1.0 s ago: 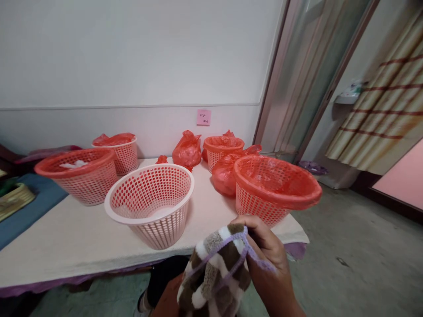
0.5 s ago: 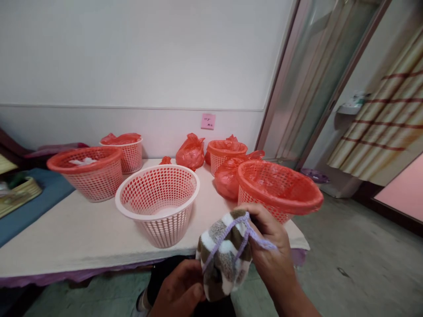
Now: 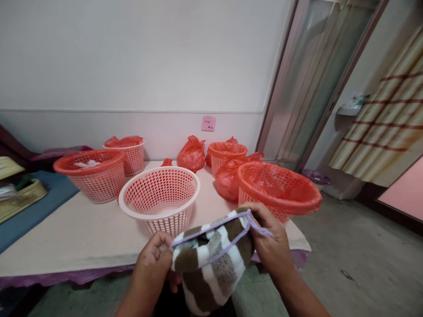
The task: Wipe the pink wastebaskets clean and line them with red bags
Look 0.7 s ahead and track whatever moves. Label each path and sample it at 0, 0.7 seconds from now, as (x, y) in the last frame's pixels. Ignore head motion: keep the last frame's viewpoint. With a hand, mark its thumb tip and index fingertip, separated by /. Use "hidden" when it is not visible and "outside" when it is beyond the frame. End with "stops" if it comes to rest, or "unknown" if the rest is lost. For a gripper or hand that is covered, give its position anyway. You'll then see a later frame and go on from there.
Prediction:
left hand: (181, 244)/(173, 251) (169, 219)/(175, 218)
right hand: (243, 213)/(239, 211) (253, 215)/(249, 216)

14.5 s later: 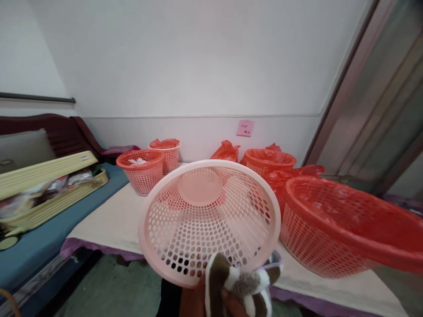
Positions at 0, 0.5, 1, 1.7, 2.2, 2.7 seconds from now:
brown and white striped cloth: hidden hidden hidden (248, 262) (228, 272) (211, 282)
pale pink unlined wastebasket: hidden (200, 239) (224, 243) (225, 240) (222, 236) (219, 230)

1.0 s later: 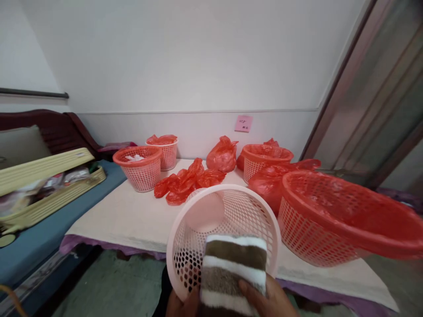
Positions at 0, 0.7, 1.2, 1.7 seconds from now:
brown and white striped cloth: hidden (243, 253) (225, 263) (208, 273)
pale pink unlined wastebasket: (221, 236) (221, 233) (219, 229) (215, 224)
left hand: (197, 280)/(192, 267) (205, 273)/(195, 266) unknown

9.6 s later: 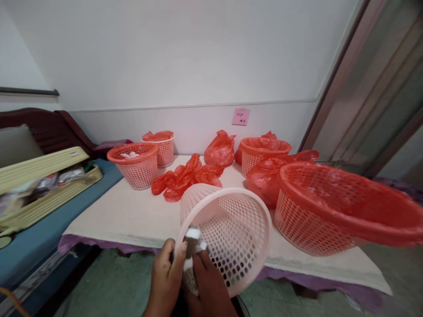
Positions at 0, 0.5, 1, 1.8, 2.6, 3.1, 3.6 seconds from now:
brown and white striped cloth: (192, 253) (199, 241) (197, 248) (191, 264) (190, 244) (199, 236) (200, 274)
pale pink unlined wastebasket: (221, 238) (220, 247) (217, 250) (219, 235) (221, 247) (217, 249) (218, 244)
left hand: (182, 241)/(180, 255) (181, 251)/(179, 265) (176, 256)/(175, 269) (181, 233)/(174, 248) (180, 247)/(178, 262) (177, 251)/(177, 263) (178, 232)/(176, 244)
right hand: (192, 288)/(185, 252) (205, 241)/(200, 232) unknown

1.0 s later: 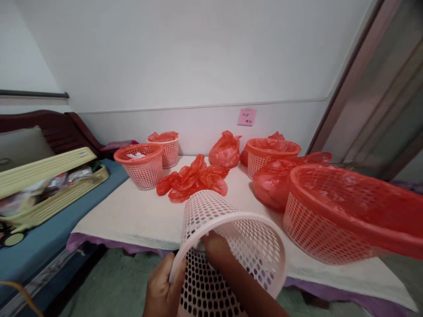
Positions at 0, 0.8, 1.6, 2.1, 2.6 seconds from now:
brown and white striped cloth: (202, 252) (197, 269) (196, 248) (205, 239) (206, 279)
pale pink unlined wastebasket: (225, 255) (227, 239) (229, 252) (225, 254) (226, 249)
left hand: (183, 261)/(181, 274) (188, 236)/(180, 252) (186, 252)/(184, 267) (183, 255)/(183, 268) (184, 236)/(183, 248)

